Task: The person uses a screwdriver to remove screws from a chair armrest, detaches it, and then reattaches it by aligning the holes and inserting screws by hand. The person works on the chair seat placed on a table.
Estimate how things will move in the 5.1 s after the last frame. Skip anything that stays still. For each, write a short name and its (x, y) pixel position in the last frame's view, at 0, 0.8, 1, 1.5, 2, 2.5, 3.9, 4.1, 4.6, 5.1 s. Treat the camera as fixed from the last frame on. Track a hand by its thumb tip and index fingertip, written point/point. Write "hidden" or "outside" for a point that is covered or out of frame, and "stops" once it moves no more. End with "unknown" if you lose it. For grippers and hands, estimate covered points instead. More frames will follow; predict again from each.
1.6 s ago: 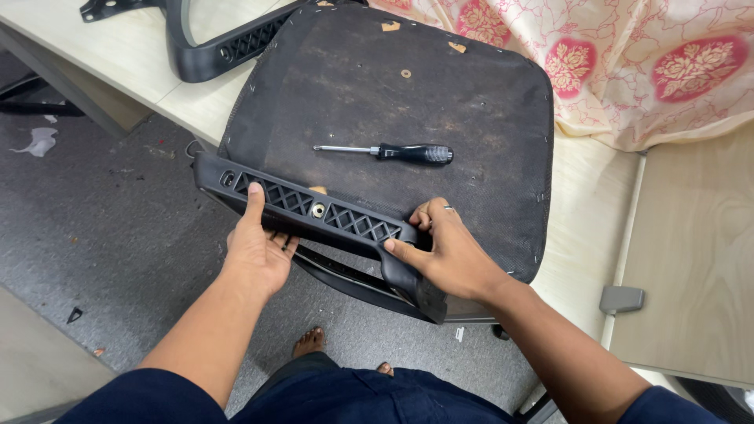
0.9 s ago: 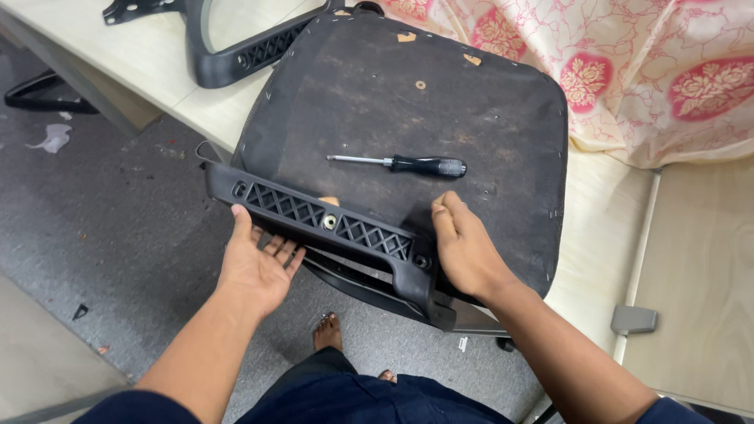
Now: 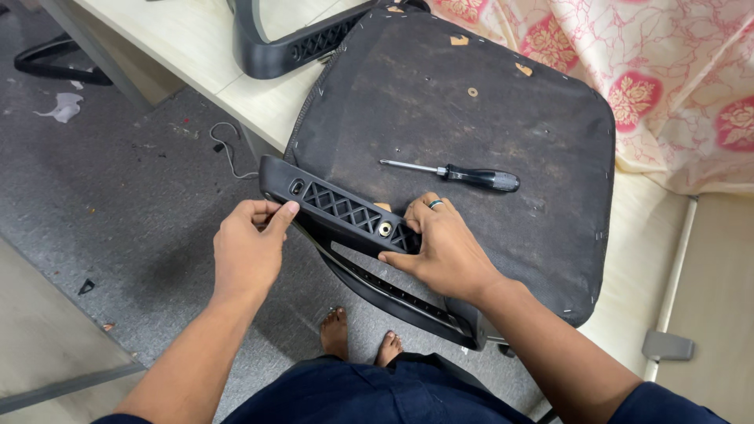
left hand: (294, 205)/(279, 214) (283, 194)/(293, 211) (284, 192)/(292, 209) (284, 192)/(291, 209) (279, 180)/(286, 197) (280, 174)/(287, 193) (350, 200)/(352, 214) (350, 193)/(355, 213) (357, 193)/(358, 215) (351, 190)/(362, 216)
right hand: (383, 261)/(410, 234) (396, 258)/(419, 216) (395, 258)/(419, 217) (395, 253)/(418, 213) (390, 254)/(425, 225) (385, 250)/(410, 218) (385, 257)/(415, 223) (384, 258)/(415, 223) (419, 170)/(419, 194) (353, 186)/(342, 187)

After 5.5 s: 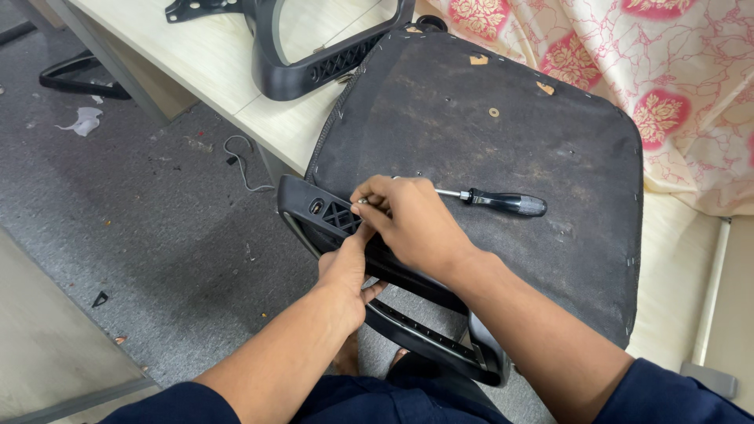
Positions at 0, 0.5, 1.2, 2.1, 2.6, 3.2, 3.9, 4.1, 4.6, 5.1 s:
black plastic chair armrest: (386, 266) (388, 265) (383, 272) (384, 273) (390, 275) (390, 275) (393, 273) (393, 276) (409, 267) (398, 269)
small metal screw: (363, 203) (352, 211) hidden hidden hidden hidden (313, 209) (314, 211) (317, 210) (309, 211)
left hand: (371, 214)/(382, 237) (375, 214)/(380, 239) (370, 229)/(379, 241) (375, 230)/(381, 244) (373, 239)/(376, 243) (375, 240)/(378, 242) (369, 237)/(373, 244) (369, 235)/(377, 246) (372, 242)/(377, 249) (366, 240)/(366, 247)
right hand: (355, 208)/(354, 199) (362, 207)/(359, 194) (324, 208)/(317, 200) (322, 212)/(324, 209) (315, 214)/(332, 211) (319, 210)/(319, 208) (336, 213)/(314, 200) (341, 215)/(318, 202) (339, 219)/(321, 199) (321, 217)/(321, 208)

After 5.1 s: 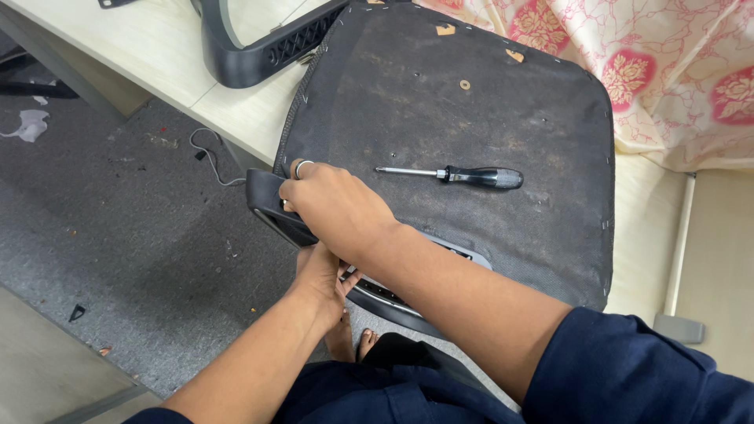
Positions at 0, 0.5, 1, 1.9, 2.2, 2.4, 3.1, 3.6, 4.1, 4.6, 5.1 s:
black plastic chair armrest: (383, 253) (387, 253) (381, 255) (385, 256) (387, 256) (386, 255) (383, 254) (387, 250) (393, 251) (379, 271) (391, 254)
left hand: (348, 228)/(349, 235) (350, 234)/(353, 237) (353, 234)/(353, 232) (354, 234)/(360, 241) (348, 232)/(354, 234) (354, 236)/(361, 240) (353, 228)/(360, 239) (349, 231)/(358, 241) (336, 234)/(341, 229) (252, 209)/(319, 226) (283, 195)/(317, 234)
right hand: (297, 209)/(296, 199) (277, 204)/(302, 196) (276, 226)/(296, 200) (287, 209)/(308, 196) (287, 215)/(291, 194) (295, 206)/(298, 199) (299, 211)/(288, 198) (305, 208)/(302, 197) (303, 209)/(303, 198) (313, 208)/(306, 200) (299, 211)/(310, 212)

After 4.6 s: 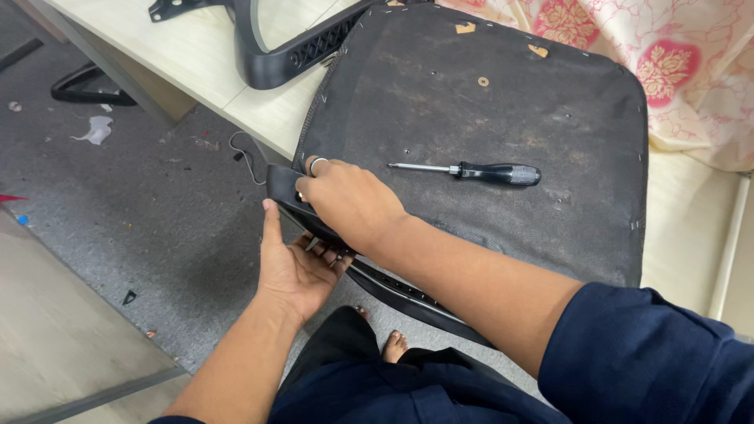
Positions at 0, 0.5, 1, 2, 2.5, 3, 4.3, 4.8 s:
black plastic chair armrest: (383, 261) (395, 245) (389, 243) (390, 240) (388, 242) (392, 244) stops
small metal screw: (299, 196) (299, 196) (298, 196) (293, 195) (292, 192) hidden (286, 192) (280, 191)
left hand: (262, 200)/(327, 217) (291, 186)/(326, 225) (268, 174)/(324, 218) (276, 170)/(332, 221) (296, 180)/(263, 207) (315, 177)/(307, 190) (322, 159)/(301, 194) (323, 167)/(294, 181)
right hand: (316, 198)/(311, 192) (304, 202)/(315, 202) (281, 197)/(313, 187) (299, 199)/(302, 191) (287, 199)/(305, 196) (288, 201)/(303, 191) (276, 202)/(296, 192) (274, 200)/(295, 192)

